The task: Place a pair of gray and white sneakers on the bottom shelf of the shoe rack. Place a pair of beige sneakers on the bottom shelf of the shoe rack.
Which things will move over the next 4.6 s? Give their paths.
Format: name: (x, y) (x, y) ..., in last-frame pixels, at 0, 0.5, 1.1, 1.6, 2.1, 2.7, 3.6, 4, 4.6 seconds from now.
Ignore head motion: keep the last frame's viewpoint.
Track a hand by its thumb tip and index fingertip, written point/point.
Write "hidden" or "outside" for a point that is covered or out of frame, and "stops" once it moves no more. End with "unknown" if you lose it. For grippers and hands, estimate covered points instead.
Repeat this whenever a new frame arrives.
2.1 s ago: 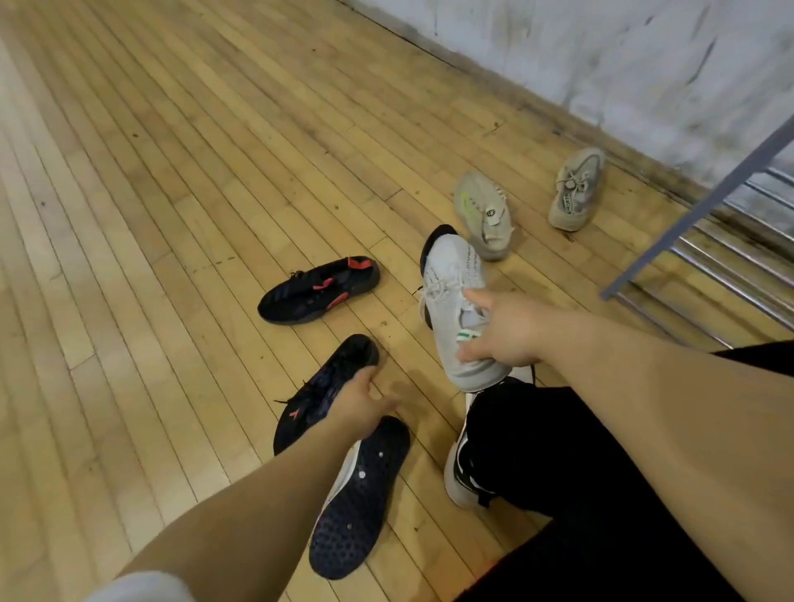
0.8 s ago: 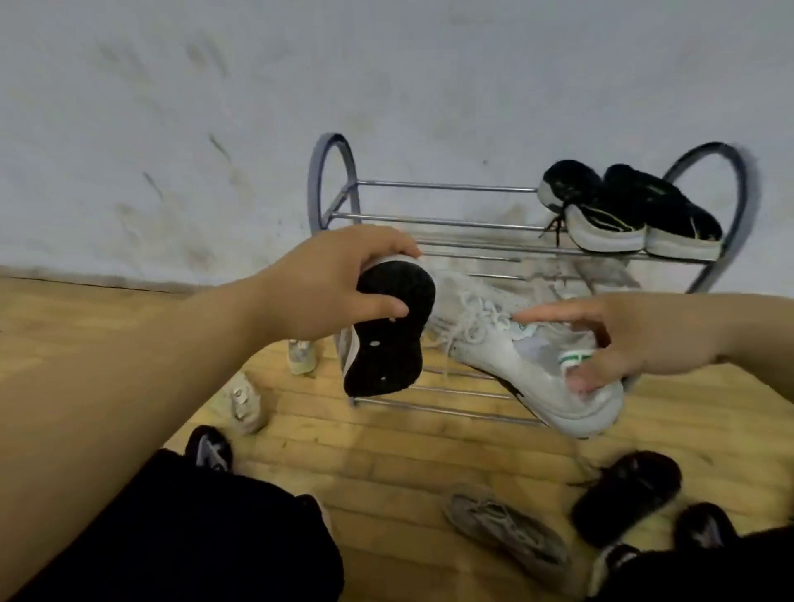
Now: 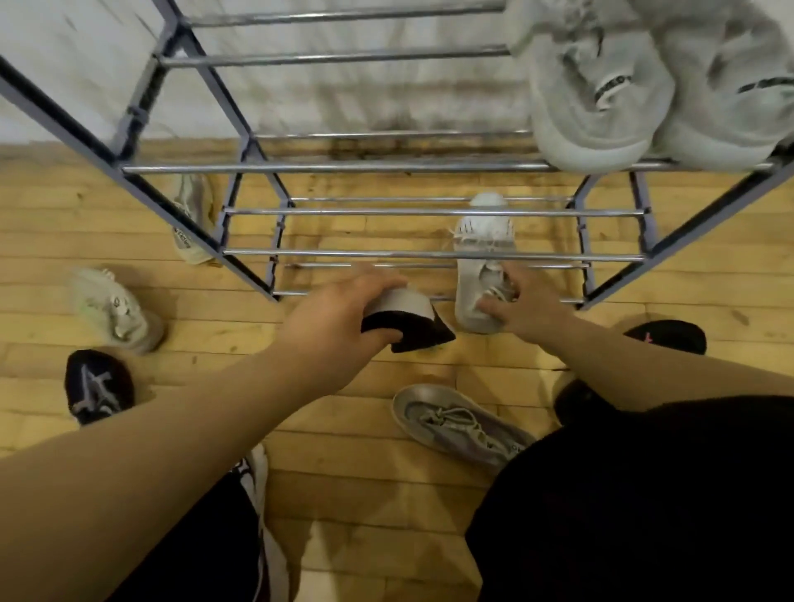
white knit sneaker with green tongue stripe: (484, 263) (501, 251) (501, 251) (498, 261) (494, 259) (490, 260) (499, 238) (507, 239) (464, 234)
white knit sneaker with green stripe and dark sole: (409, 320) (466, 341) (561, 374) (590, 296) (583, 293) (572, 263) (568, 241) (576, 239) (505, 329)
left hand: (397, 328)/(404, 276) (466, 371)/(468, 305) (516, 409)/(508, 332) (502, 304)/(483, 268) (499, 314)/(482, 278) (489, 302)/(471, 276) (494, 290)/(478, 260) (512, 297)/(495, 261) (411, 402)/(435, 379)
right hand: (473, 301)/(493, 263) (492, 316)/(463, 347) (546, 370)/(524, 304) (570, 314)/(574, 270) (542, 361)/(569, 306) (552, 314)/(576, 281) (567, 287)/(576, 259) (569, 295)/(577, 268) (493, 472)/(459, 418)

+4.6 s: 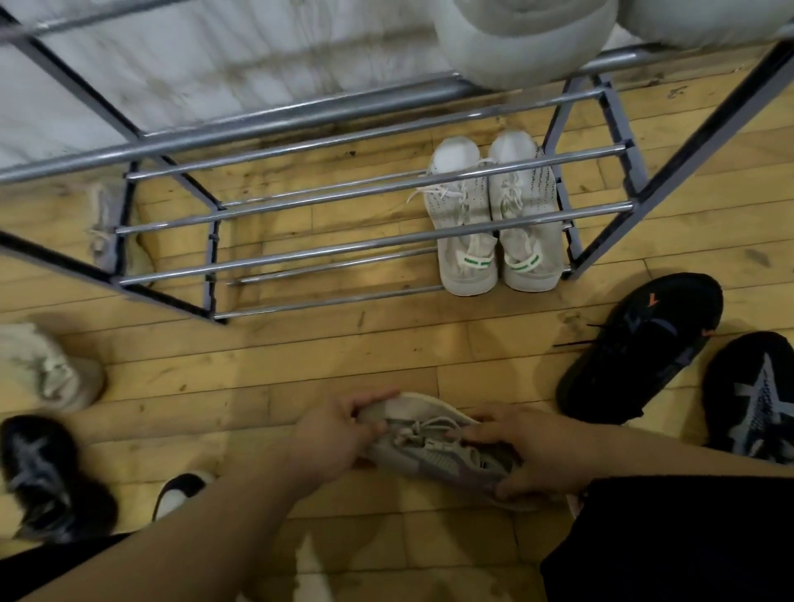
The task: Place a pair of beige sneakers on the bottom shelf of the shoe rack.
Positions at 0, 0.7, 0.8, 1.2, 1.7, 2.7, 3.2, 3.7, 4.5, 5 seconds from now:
beige sneaker with gray and pink panels: (440, 449) outside outside outside (47, 412) (244, 383) (278, 372) (278, 370) (333, 274) (315, 244)
beige sneaker with gray and pink panels: (114, 230) (114, 230) (114, 230) (114, 230) (114, 230) (117, 241) (127, 343) (150, 374) (227, 298) (248, 247)
left hand: (381, 425)/(405, 394) outside outside outside outside (154, 301)/(144, 273) (147, 427)/(164, 413) (155, 427)/(140, 388) (227, 348)/(211, 304) (262, 310)/(241, 277)

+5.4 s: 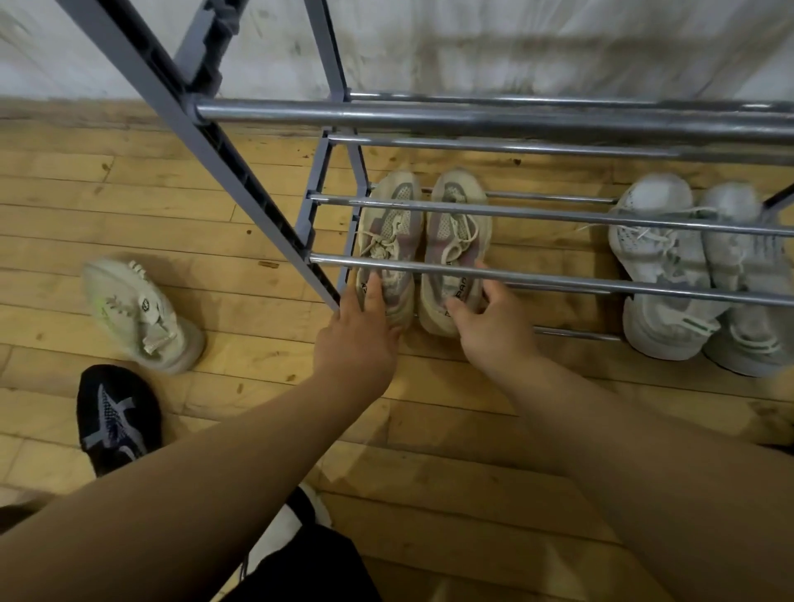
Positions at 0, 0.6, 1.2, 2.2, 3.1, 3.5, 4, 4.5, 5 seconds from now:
left hand: (398, 324)/(368, 269) (284, 395)/(251, 342) (181, 338)/(163, 300) unknown
right hand: (448, 292)/(467, 265) (356, 404)/(363, 365) (241, 369)/(250, 324) unknown

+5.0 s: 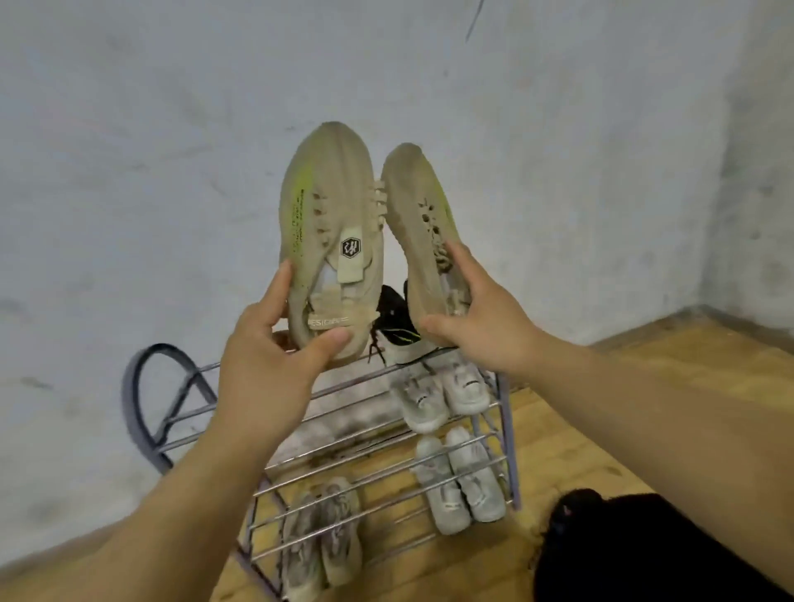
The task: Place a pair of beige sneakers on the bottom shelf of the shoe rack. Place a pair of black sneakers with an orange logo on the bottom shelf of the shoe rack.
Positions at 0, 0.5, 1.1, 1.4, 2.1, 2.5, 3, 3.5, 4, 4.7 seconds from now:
beige sneaker with lime green marking: (331, 242) (171, 435) (220, 578) (267, 583) (354, 477) (376, 467) (423, 446) (436, 444) (443, 449) (443, 449)
beige sneaker with lime green marking: (424, 236) (313, 412) (384, 543) (392, 523) (409, 455) (438, 447) (465, 441) (473, 437) (480, 438) (480, 438)
black sneaker with orange logo: (568, 521) (568, 521) (568, 521) (568, 521) (568, 521) (568, 521) (568, 521) (568, 521) (568, 521) (568, 540)
left hand: (347, 326)/(283, 254) (150, 513)/(123, 450) outside/(194, 562) outside/(254, 562) (385, 513)/(340, 490) (406, 502)/(364, 477) (451, 477)/(414, 453) (459, 466)/(429, 446) (530, 540)/(498, 493) (556, 572)/(544, 532)
right hand: (420, 313)/(445, 231) (358, 476)/(332, 388) (421, 563)/(377, 517) (411, 551)/(392, 498) (419, 505)/(421, 457) (441, 490)/(445, 449) (471, 475)/(469, 439) (471, 469)/(470, 435) (567, 492)/(545, 461) (571, 543)/(581, 514)

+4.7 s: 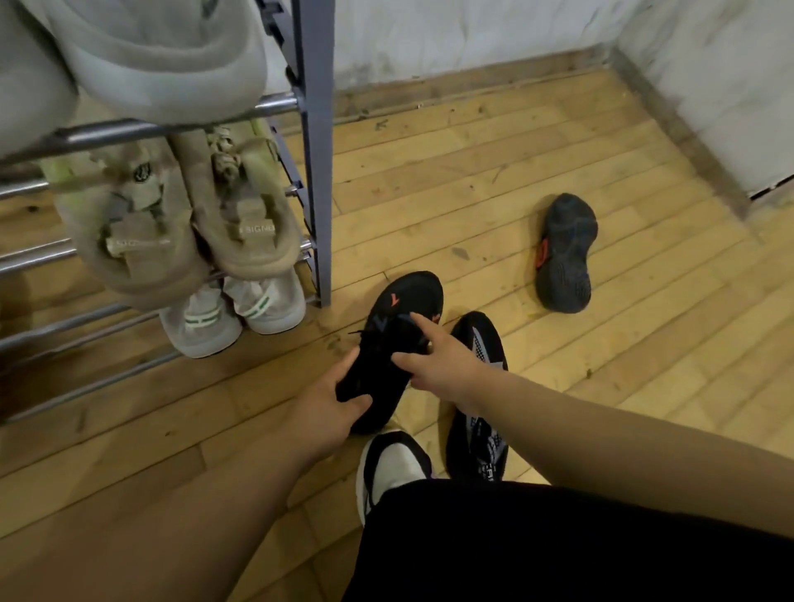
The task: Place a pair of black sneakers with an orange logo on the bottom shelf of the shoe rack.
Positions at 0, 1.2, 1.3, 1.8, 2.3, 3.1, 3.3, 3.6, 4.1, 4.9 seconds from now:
black sneaker with orange logo: (390, 350) (450, 325) (467, 291) hidden hidden hidden hidden hidden hidden outside
left hand: (365, 395)/(359, 342) (418, 345)/(426, 298) (424, 325)/(444, 264) unknown
right hand: (393, 358)/(413, 313) (499, 292)/(522, 267) (503, 264)/(527, 224) unknown

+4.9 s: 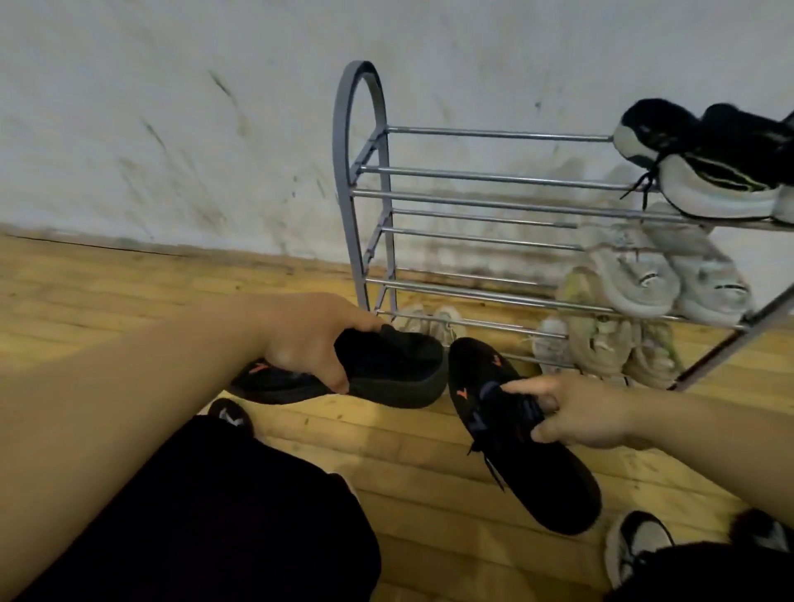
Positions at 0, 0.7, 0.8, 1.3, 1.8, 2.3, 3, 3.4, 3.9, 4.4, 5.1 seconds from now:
black sneaker with orange logo: (519, 432) (424, 288) (423, 291) (426, 279) (426, 279) (428, 296) (425, 289) (411, 286) (413, 283) (408, 284) (397, 276)
black sneaker with orange logo: (347, 369) (369, 334) (365, 334) (381, 345) (471, 353) (499, 307) (490, 301) (491, 301) (489, 300) (449, 295) (444, 279)
left hand: (349, 388)/(390, 345) (360, 351)/(402, 312) (356, 351)/(396, 312) (368, 364)/(420, 311) (382, 364)/(401, 307) (436, 333)/(426, 276) (430, 340)/(422, 298) (418, 337)/(395, 312) (410, 342)/(409, 294) (409, 344)/(409, 296) (384, 342)/(388, 303)
right hand: (531, 437)/(496, 387) (431, 308)/(432, 294) (437, 317)/(438, 310) (441, 335)/(425, 315) (531, 396)/(518, 367) (506, 335)/(516, 323) (474, 350)/(492, 316) (472, 351)/(492, 317) (474, 351)/(492, 315) (431, 346)/(444, 307) (422, 342)/(424, 311)

